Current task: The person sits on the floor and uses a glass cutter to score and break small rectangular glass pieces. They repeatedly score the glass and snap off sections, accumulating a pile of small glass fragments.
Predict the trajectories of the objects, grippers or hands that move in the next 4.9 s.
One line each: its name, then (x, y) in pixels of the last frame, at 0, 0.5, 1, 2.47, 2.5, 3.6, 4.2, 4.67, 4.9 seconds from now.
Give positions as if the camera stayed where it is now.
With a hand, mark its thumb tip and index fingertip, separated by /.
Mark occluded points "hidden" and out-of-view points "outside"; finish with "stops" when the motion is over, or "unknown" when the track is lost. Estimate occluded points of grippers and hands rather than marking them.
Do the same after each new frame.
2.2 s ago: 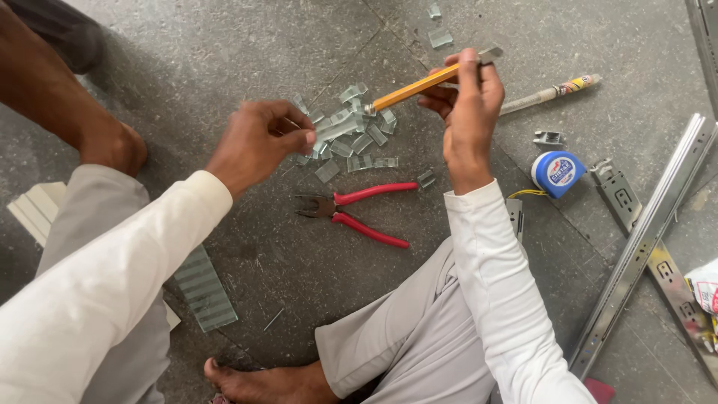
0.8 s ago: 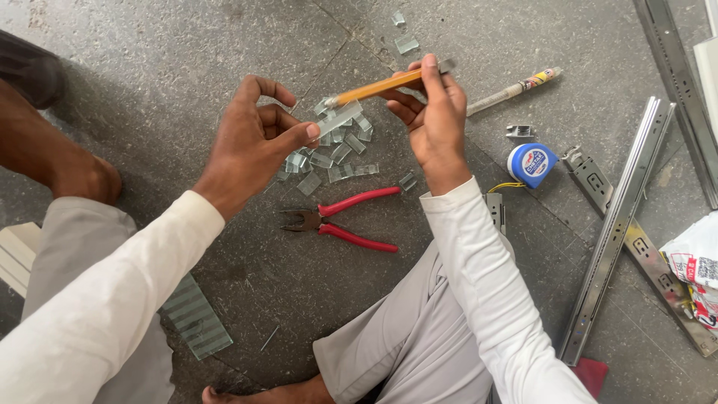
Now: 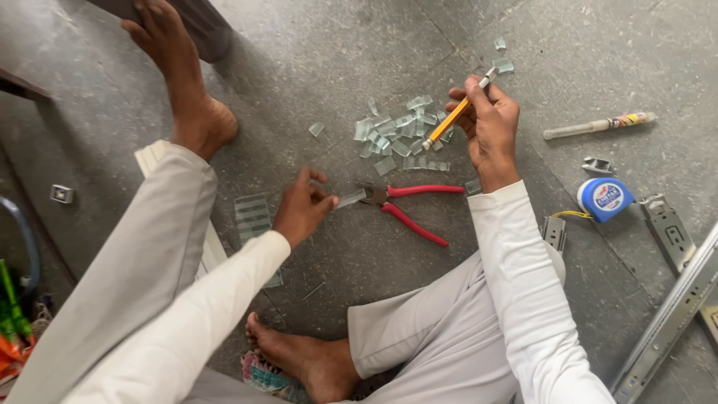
yellow-handled glass cutter: (457, 112) (429, 122) (341, 164) (310, 215) (310, 215) (285, 226) (279, 219) (272, 211) (274, 219)
narrow glass strip: (350, 199) (318, 189) (302, 196) (285, 196) (285, 195) (281, 192) (281, 185) (270, 178) (259, 181)
left hand: (335, 200)/(322, 183) (301, 208)/(303, 192) (309, 243)/(307, 206) (300, 223)/(285, 196) (300, 224)/(285, 196) (300, 218)/(283, 191) (296, 212)/(282, 186) (283, 205)/(267, 178) (276, 207)/(259, 181)
right hand: (471, 73)/(464, 73) (435, 90)/(444, 80) (354, 184)/(364, 135) (303, 202)/(301, 193) (302, 202)/(301, 193) (272, 219)/(272, 198) (266, 210)/(267, 191) (260, 203)/(259, 184) (259, 208)/(256, 189)

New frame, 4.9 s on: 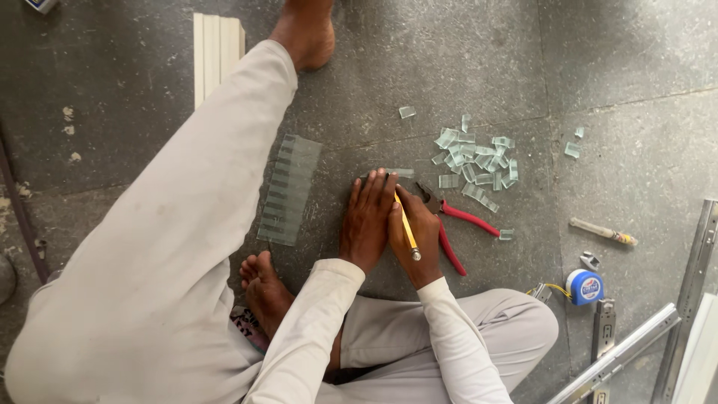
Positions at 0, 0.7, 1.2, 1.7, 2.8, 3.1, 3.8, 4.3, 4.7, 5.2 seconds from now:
yellow-handled glass cutter: (405, 222) (404, 217) (406, 212) (408, 187) (508, 218) (539, 211) (538, 183) (562, 187) (526, 178) (516, 169)
narrow glass strip: (388, 174) (393, 177) (395, 175) (396, 158) (408, 186) (416, 200) (445, 186) (509, 130) (530, 124) (532, 141)
left hand: (392, 205)/(390, 174) (393, 204)/(379, 169) (392, 204)/(382, 168) (394, 184)/(377, 147) (392, 204)/(393, 171) (399, 210)/(396, 193) (438, 194)/(427, 168) (494, 127)/(486, 82) (510, 117)/(503, 84) (517, 127)/(513, 92)
right hand: (395, 205)/(396, 186) (397, 204)/(400, 184) (396, 200)/(399, 180) (397, 173)/(400, 156) (491, 208)/(488, 189) (531, 205)/(510, 206) (545, 212)/(540, 199) (593, 207)/(571, 195) (576, 188)/(537, 180) (563, 181)/(540, 180)

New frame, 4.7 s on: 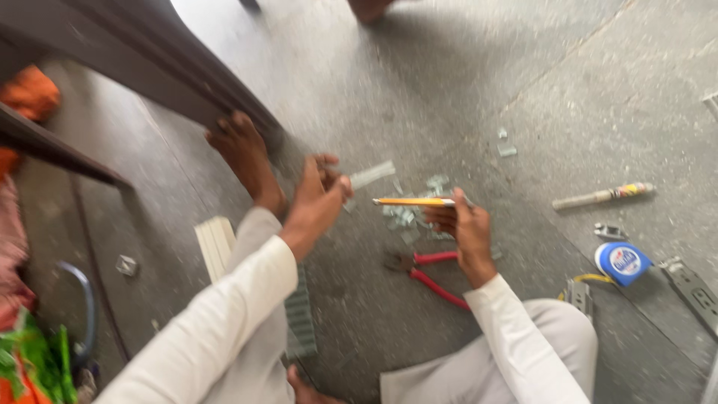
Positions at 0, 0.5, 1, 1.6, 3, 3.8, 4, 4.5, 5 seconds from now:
narrow glass strip: (371, 174) (380, 183) (382, 196) (392, 208) (398, 203) (392, 203) stops
left hand: (346, 182)/(335, 163) (355, 184)/(345, 163) (358, 195)/(353, 176) (367, 200)/(361, 180) stops
right hand: (461, 187)/(436, 196) (458, 185)/(438, 196) (461, 181)/(440, 194) (463, 182)/(438, 198) (477, 183)/(453, 195) stops

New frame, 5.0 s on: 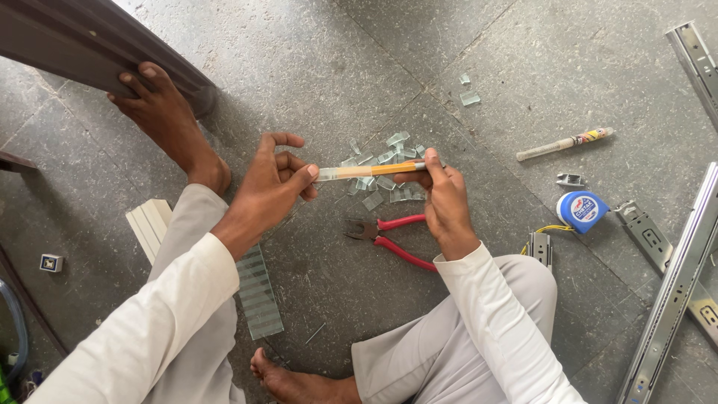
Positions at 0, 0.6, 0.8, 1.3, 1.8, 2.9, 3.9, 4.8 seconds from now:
yellow-handled glass cutter: (381, 169) (370, 167) (376, 168) (370, 169) (367, 170) (373, 170) (395, 154) (397, 140)
narrow glass strip: (343, 173) (332, 163) (332, 172) (329, 172) (330, 172) (332, 172) (326, 162) (327, 162)
left hand: (315, 168)/(300, 146) (304, 161)/(289, 141) (304, 168)/(290, 147) (304, 165)/(287, 148) stops
right hand: (432, 147)/(409, 159) (422, 145)/(398, 158) (422, 152)/(400, 163) (421, 152)/(401, 164) (418, 153)/(398, 165) (420, 156)/(401, 168) (446, 149)/(423, 158) (448, 144)/(433, 155)

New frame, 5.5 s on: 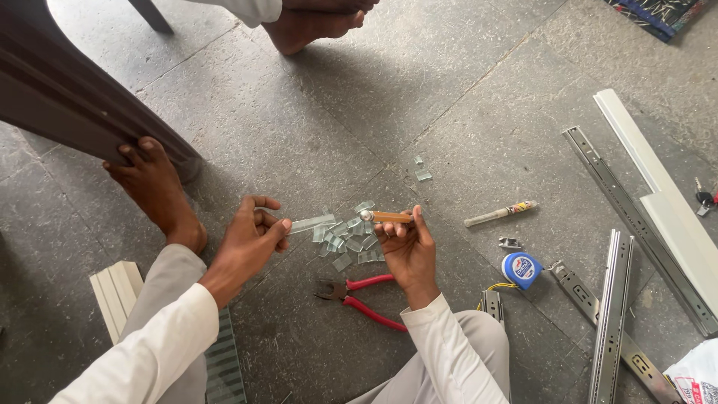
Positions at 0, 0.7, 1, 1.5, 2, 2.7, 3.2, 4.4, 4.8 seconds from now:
yellow-handled glass cutter: (390, 217) (367, 215) (378, 205) (417, 193) (414, 201) (413, 202) (417, 200) (412, 202) (413, 204)
narrow glass strip: (311, 223) (293, 227) (295, 231) (297, 236) (309, 224) (328, 197) (351, 190) (325, 184) (324, 181)
left hand: (288, 223)/(276, 209) (286, 224)/(274, 210) (287, 227)/(273, 211) (292, 230)/(274, 215) (300, 223)/(288, 195) (320, 202)/(305, 172) (335, 194)/(324, 164) (321, 198)/(300, 164) (321, 195)/(296, 160)

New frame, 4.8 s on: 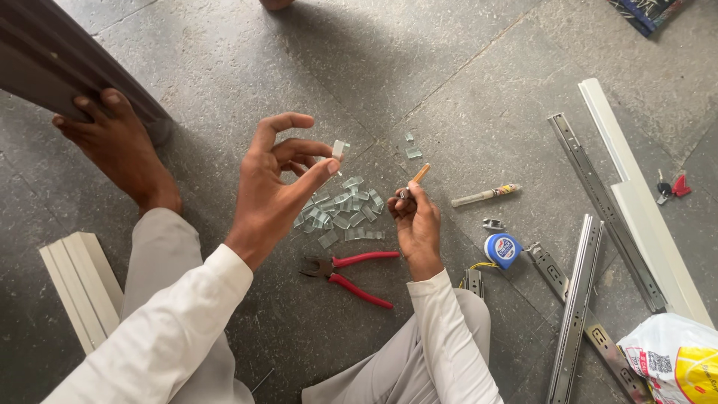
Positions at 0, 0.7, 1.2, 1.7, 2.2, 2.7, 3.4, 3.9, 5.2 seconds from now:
yellow-handled glass cutter: (414, 181) (418, 182) (419, 182) (421, 185) (440, 176) (411, 250) (356, 362) outside (268, 400)
striped rectangular glass sheet: (229, 313) (229, 313) (229, 313) (229, 313) (229, 313) (219, 381) outside outside outside
left hand: (336, 164)/(308, 124) (343, 165)/(313, 120) (337, 170)/(296, 104) (270, 178)/(247, 130) (254, 289)/(252, 274) (231, 329)/(205, 312) (253, 379)/(211, 351) outside outside/(244, 374)
right hand: (414, 185)/(406, 195) (419, 185)/(411, 194) (423, 184)/(415, 192) (424, 187)/(415, 197) (401, 194)/(395, 189) (381, 231)/(371, 218) (326, 355)/(327, 332) outside (249, 397)/(258, 372)

